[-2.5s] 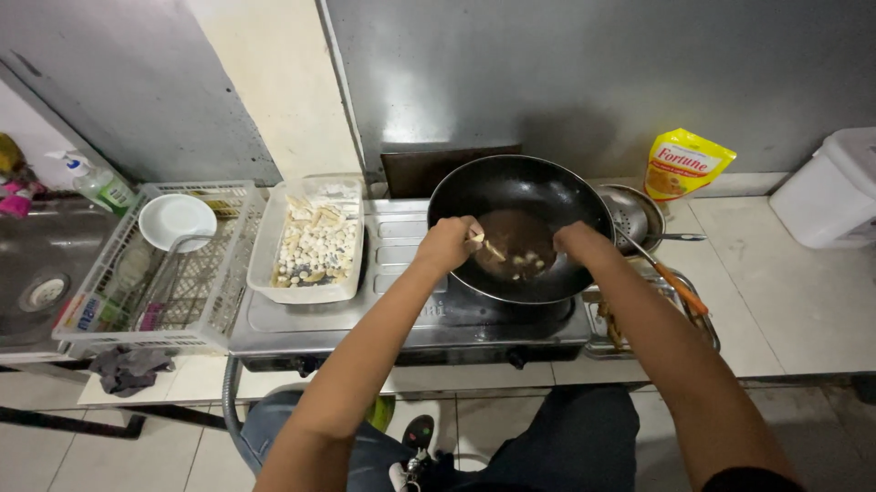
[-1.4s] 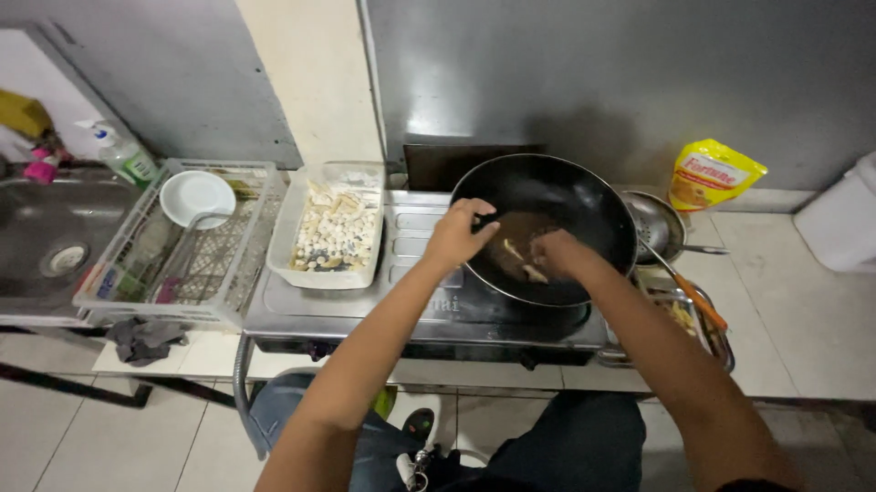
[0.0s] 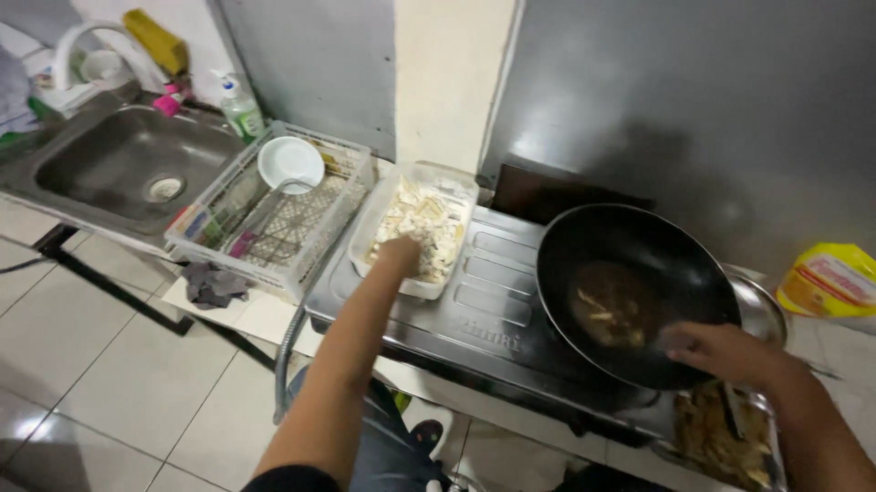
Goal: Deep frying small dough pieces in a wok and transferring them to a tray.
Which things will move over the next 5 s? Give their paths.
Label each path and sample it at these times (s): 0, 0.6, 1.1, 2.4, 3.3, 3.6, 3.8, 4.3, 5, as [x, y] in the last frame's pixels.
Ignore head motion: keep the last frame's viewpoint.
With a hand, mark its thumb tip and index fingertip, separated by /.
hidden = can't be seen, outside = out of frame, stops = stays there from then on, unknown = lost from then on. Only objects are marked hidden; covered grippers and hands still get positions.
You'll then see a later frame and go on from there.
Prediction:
metal spatula with orange handle: [788, 382] [788, 382] hidden [757, 353] [747, 420] [720, 441] [728, 444] [739, 454] [791, 491]
round perforated metal skimmer: [747, 325] [747, 325] [747, 325] [714, 328] [730, 357] [732, 388] [728, 388] [727, 383] [771, 372]
small pale dough strip: hidden [629, 277] [597, 297] [601, 290] stops
left hand: [411, 266]/[411, 258] [641, 283]/[640, 278] [622, 298]/[612, 284] [699, 374]/[710, 399] [712, 438]/[701, 445] [702, 476]/[690, 479] [702, 470]/[684, 467] [705, 470]/[683, 459] [710, 477]/[693, 463]
right hand: [672, 354]/[666, 337] [666, 300]/[657, 282] [724, 323]/[724, 323] [772, 380]/[753, 377] outside/[735, 491] outside outside outside outside

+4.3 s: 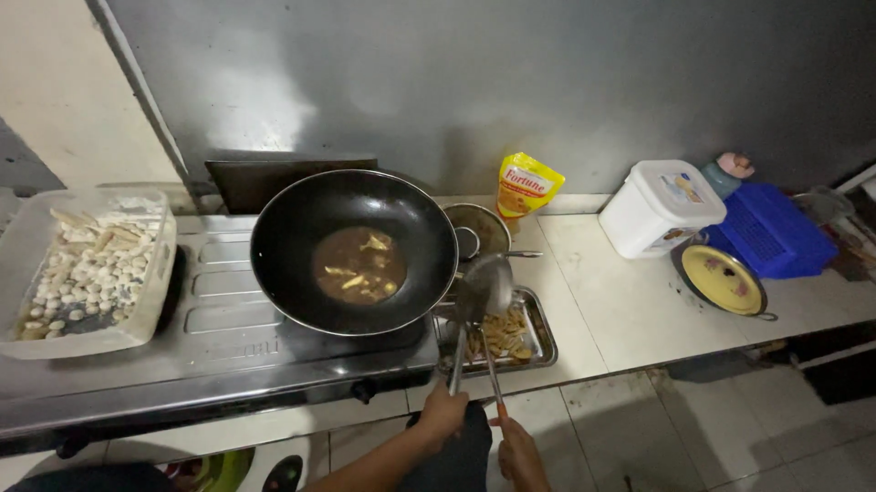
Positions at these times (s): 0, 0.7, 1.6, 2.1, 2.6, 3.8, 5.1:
metal spatula with orange handle: [490, 362] [530, 371] [413, 264] [424, 269] [411, 285] [389, 275] [375, 289]
round perforated metal skimmer: [474, 306] [488, 286] [260, 246] [271, 243] [275, 256] [283, 264] [270, 269]
left hand: [464, 393]/[452, 391] [456, 401]/[446, 395] [247, 367]/[243, 374] [257, 357]/[248, 367] [254, 353]/[244, 370] [272, 351]/[271, 358] [295, 354]/[293, 364]
right hand: [503, 412]/[491, 424] [536, 424]/[519, 432] [453, 294]/[464, 287] [467, 303]/[476, 288] [456, 273]/[490, 265] [435, 263]/[465, 264] [420, 294]/[440, 294]

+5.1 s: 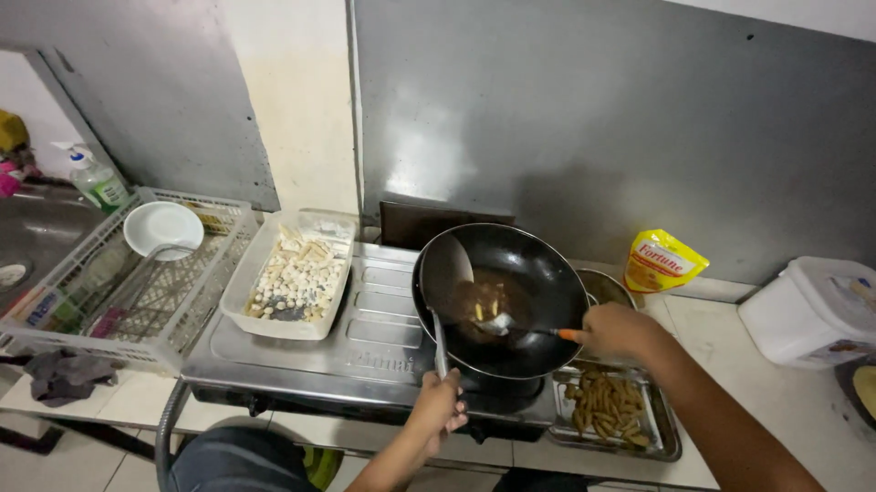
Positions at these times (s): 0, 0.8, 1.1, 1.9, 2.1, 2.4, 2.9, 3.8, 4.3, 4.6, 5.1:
metal spatula with orange handle: [543, 331] [580, 323] [549, 298] [570, 310] [560, 323] [565, 323] [551, 338] [531, 351] [539, 338] [550, 340] [544, 349]
round perforated metal skimmer: [441, 295] [445, 304] [448, 302] [464, 317] [474, 322] [478, 326] [480, 323] [474, 328] [472, 318] stops
left hand: [456, 372]/[451, 380] [467, 374]/[464, 383] [470, 370]/[469, 380] [481, 380]/[478, 389] [483, 382]/[477, 392] [477, 386]/[473, 383] [484, 387]/[471, 379] [467, 370]/[444, 388] [458, 363]/[434, 381] stops
right hand: [576, 344]/[593, 348] [611, 329]/[641, 333] [586, 317]/[594, 310] [615, 341]/[629, 339] [606, 359]/[613, 358] [596, 365]/[604, 357] [587, 370]/[597, 369] [578, 399]/[584, 393] [579, 379]/[586, 376] [583, 377]/[590, 375] [580, 386]/[586, 386]

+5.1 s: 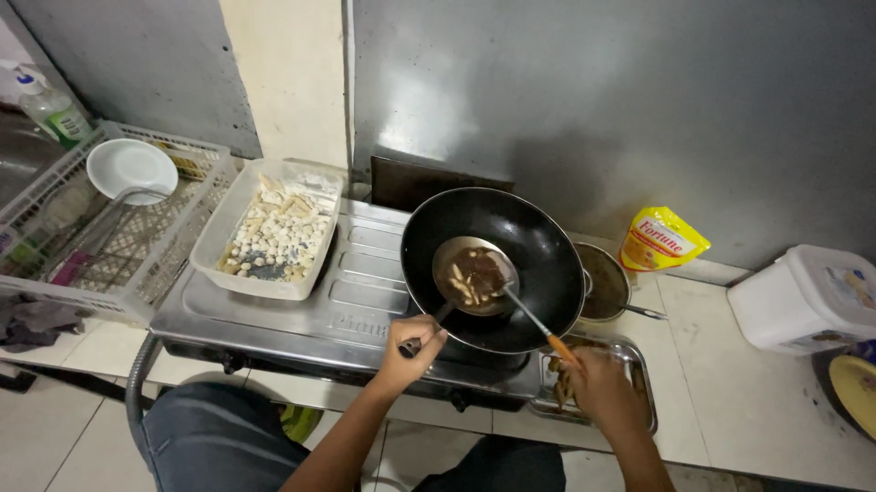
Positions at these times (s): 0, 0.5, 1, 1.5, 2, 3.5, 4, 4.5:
metal spatula with orange handle: [534, 320] [525, 323] [520, 309] [520, 307] [518, 312] hidden hidden [504, 323]
right hand: [567, 359]/[573, 359] [560, 364]/[564, 361] [544, 336]/[541, 328] [527, 307]/[522, 304] [540, 298]/[536, 311] unknown

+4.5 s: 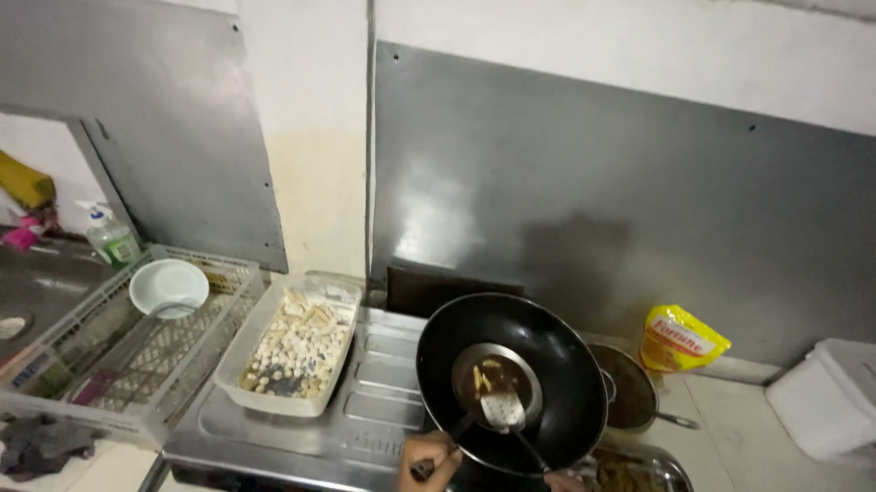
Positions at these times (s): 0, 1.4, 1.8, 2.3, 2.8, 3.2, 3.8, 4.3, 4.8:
metal spatula with orange handle: [532, 451] [556, 449] [549, 462] [567, 436] [564, 451] [569, 438] [564, 456] [560, 464] [557, 465]
round perforated metal skimmer: [480, 405] [490, 413] stops
left hand: [456, 456]/[424, 471] [465, 470]/[434, 486] stops
right hand: [576, 479]/[572, 468] outside/[560, 483] outside [576, 474]/[575, 459] [601, 468]/[590, 477] [598, 484]/[600, 474] outside/[592, 487] outside/[584, 491] outside

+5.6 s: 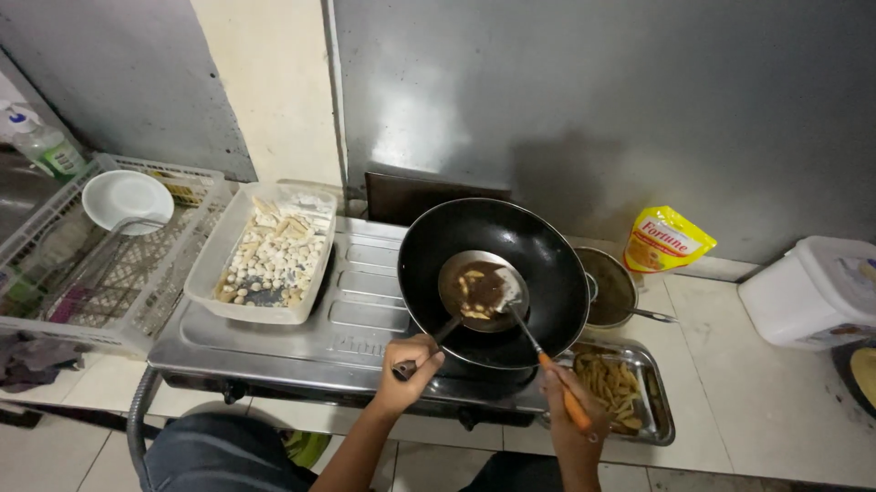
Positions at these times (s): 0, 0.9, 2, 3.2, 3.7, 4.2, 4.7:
metal spatula with orange handle: [531, 339] [540, 332] [535, 335] [546, 327] [536, 340] [527, 338] [538, 327]

